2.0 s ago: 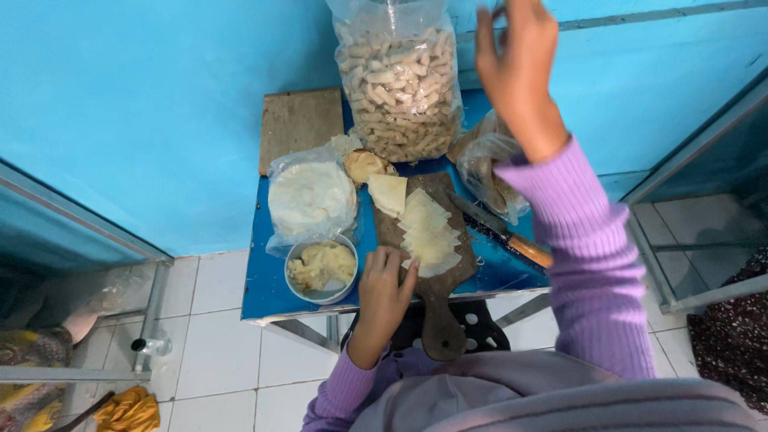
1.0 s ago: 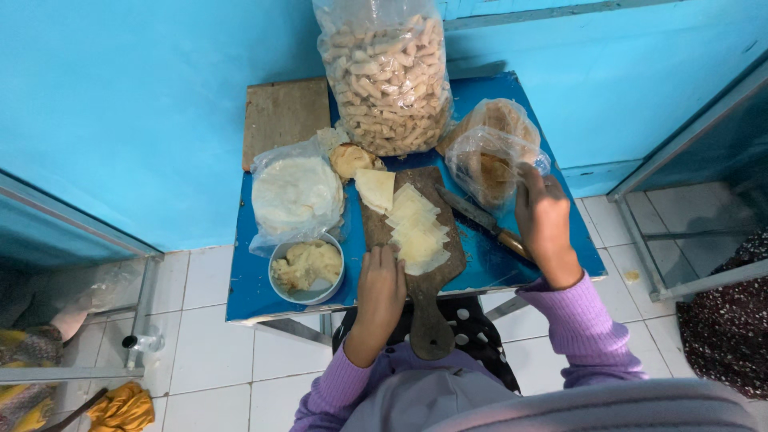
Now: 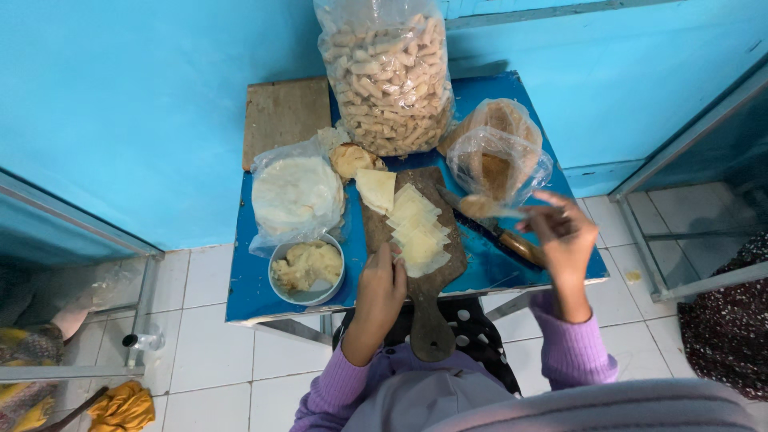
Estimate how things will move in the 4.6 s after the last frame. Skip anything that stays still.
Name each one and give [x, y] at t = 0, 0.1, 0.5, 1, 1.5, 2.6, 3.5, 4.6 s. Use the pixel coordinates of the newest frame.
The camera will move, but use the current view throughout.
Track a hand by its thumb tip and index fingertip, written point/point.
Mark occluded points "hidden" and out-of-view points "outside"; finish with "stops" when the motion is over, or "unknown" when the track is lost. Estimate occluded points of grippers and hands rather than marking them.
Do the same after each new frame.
small clear plastic spoon: [493, 210] [470, 230] [436, 250] [431, 252] [509, 188] [502, 199] stops
left hand: [400, 260]/[397, 254] [401, 261]/[397, 254] [402, 263]/[398, 253] [403, 260]/[397, 252] [406, 263]/[399, 252] [407, 262]/[401, 251] [418, 265]/[415, 253] [416, 268]/[420, 260]
right hand: [532, 212]/[534, 195] [508, 229]/[508, 211] [472, 256]/[474, 237] [471, 262]/[472, 255] [511, 216]/[518, 194] [448, 255]/[448, 229] [434, 263]/[445, 239] [432, 268]/[431, 235]

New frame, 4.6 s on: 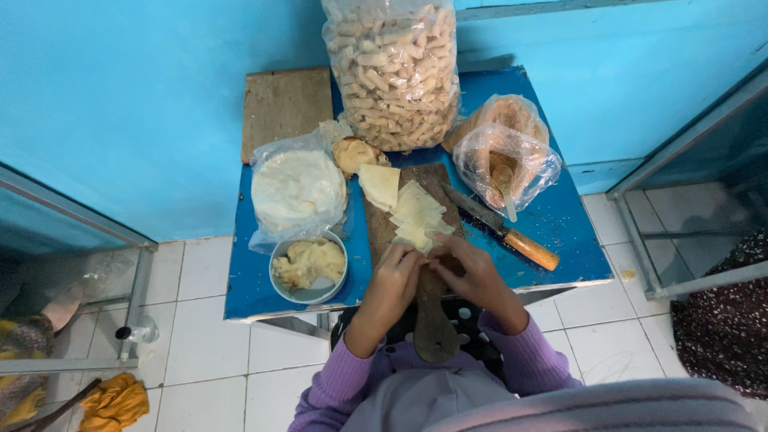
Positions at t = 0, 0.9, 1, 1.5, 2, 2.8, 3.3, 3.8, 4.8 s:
thin pastry wrapper: [425, 256] [422, 252] [422, 251] [423, 249] [423, 246] [431, 223] [446, 229] hidden hidden
left hand: [418, 266]/[422, 257] [415, 259]/[419, 253] [414, 257]/[419, 250] [416, 247]/[417, 245] [415, 245]/[414, 240] [416, 241]/[411, 216] [427, 249]/[411, 218] [416, 256]/[408, 237] [402, 246]/[397, 240]
right hand: [433, 266]/[433, 232] [430, 259]/[422, 223] [432, 256]/[423, 220] [431, 254]/[422, 221] [427, 247]/[424, 214] [442, 223]/[456, 185] [452, 237]/[468, 196] [469, 26]/outside [510, 199]/[527, 174]

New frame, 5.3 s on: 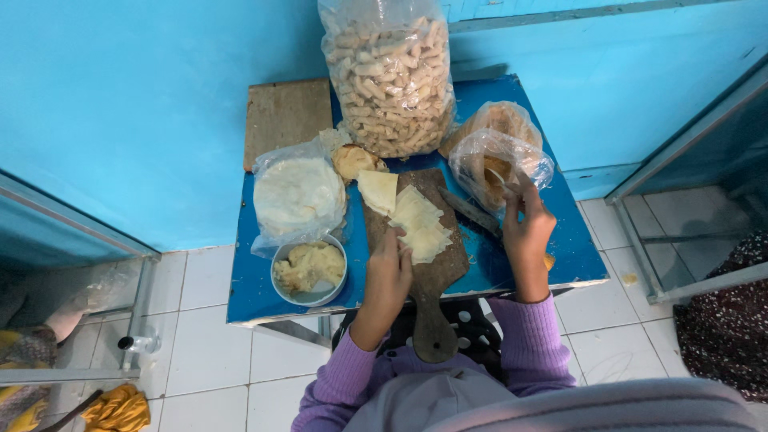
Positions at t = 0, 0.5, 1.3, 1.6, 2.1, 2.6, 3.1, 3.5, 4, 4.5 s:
small clear plastic spoon: [500, 181] [516, 187] [432, 254] [425, 255] [469, 222] [510, 202] stops
thin pastry wrapper: [424, 246] [421, 249] [415, 262] stops
left hand: [409, 249]/[403, 233] [405, 255]/[400, 235] [397, 264]/[387, 240] [396, 261]/[383, 238] [397, 267]/[383, 239] [402, 264]/[398, 246] [408, 273]/[411, 263] [408, 276]/[411, 265] stops
right hand: [514, 193]/[520, 172] [551, 196]/[556, 175] [462, 254]/[462, 231] [461, 258]/[465, 234] [509, 230]/[524, 207] [454, 258]/[462, 237] [429, 271]/[421, 249] [428, 273]/[419, 250] [428, 272]/[416, 247] [429, 271]/[428, 245]

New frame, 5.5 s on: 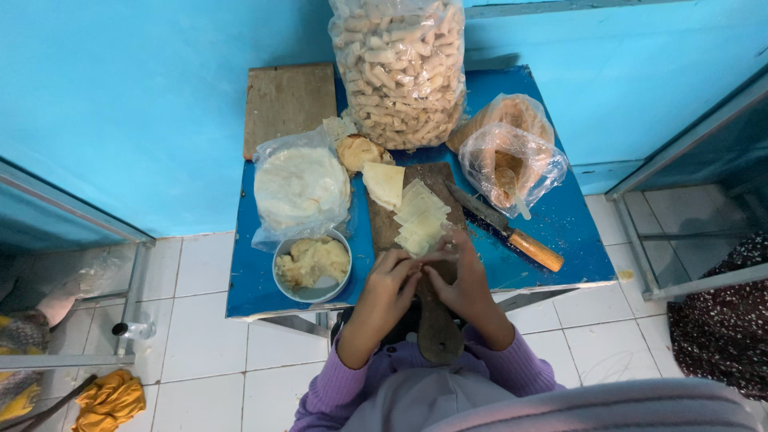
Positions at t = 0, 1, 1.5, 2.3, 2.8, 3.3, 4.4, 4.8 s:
left hand: [415, 277]/[418, 263] [414, 277]/[414, 264] [408, 265]/[410, 257] [408, 265]/[410, 258] [405, 259]/[409, 250] stops
right hand: [427, 269]/[445, 227] [422, 270]/[433, 240] [419, 273]/[432, 230] [421, 260]/[426, 224] [420, 263]/[418, 220] [421, 254]/[428, 213] [435, 254]/[445, 218] [433, 258]/[443, 224]

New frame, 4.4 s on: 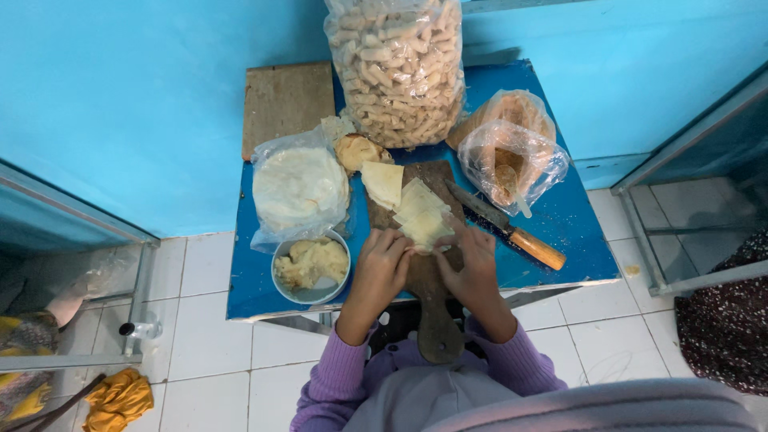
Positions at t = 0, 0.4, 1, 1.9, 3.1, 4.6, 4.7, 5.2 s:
thin pastry wrapper: [422, 248] [421, 249] [419, 249] [419, 250] [415, 241] [425, 249] [422, 244] [473, 212]
left hand: [411, 252]/[410, 245] [409, 256]/[410, 247] [409, 256]/[411, 247] [410, 257]/[410, 247] [405, 247]/[406, 238] [421, 249]/[402, 221] [418, 248]/[402, 225] [409, 250]/[394, 229]
right hand: [436, 253]/[446, 217] [435, 257]/[444, 223] [434, 255]/[430, 222] [423, 259]/[428, 227] [422, 245]/[415, 219] [436, 257]/[435, 218] [431, 255]/[434, 213] [476, 220]/[515, 192]

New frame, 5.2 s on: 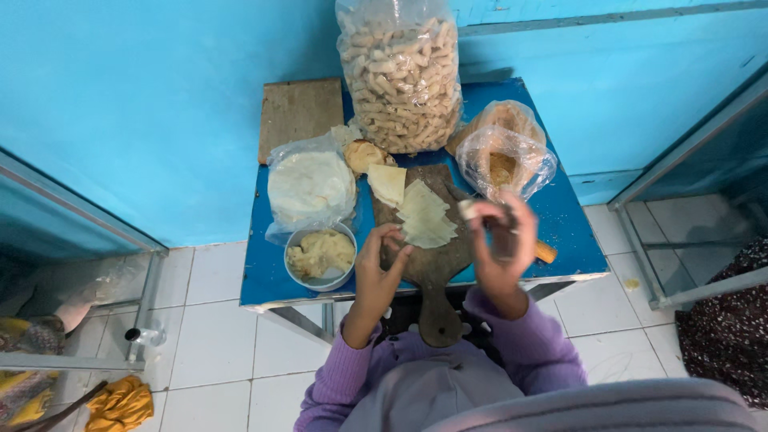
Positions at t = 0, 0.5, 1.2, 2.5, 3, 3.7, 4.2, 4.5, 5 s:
small clear plastic spoon: hidden hidden [508, 192] [509, 196] [430, 251] [429, 248] [450, 233] [518, 186] [505, 195]
thin pastry wrapper: [428, 230] [428, 230] [428, 230] [421, 248] [419, 255] stops
left hand: [410, 247]/[397, 228] [414, 250]/[408, 237] [413, 234]/[405, 228] [398, 251]/[389, 216] [397, 257]/[381, 225] [399, 258]/[384, 226] [394, 260]/[382, 226] [397, 258]/[385, 228] [411, 255]/[402, 230]
right hand: [472, 216]/[507, 189] [478, 5]/outside [504, 198]/[516, 177] [539, 201]/[546, 182] [454, 253]/[457, 232] [460, 253]/[470, 228] [480, 237]/[494, 213] [537, 198]/[557, 172] [439, 258]/[444, 228]

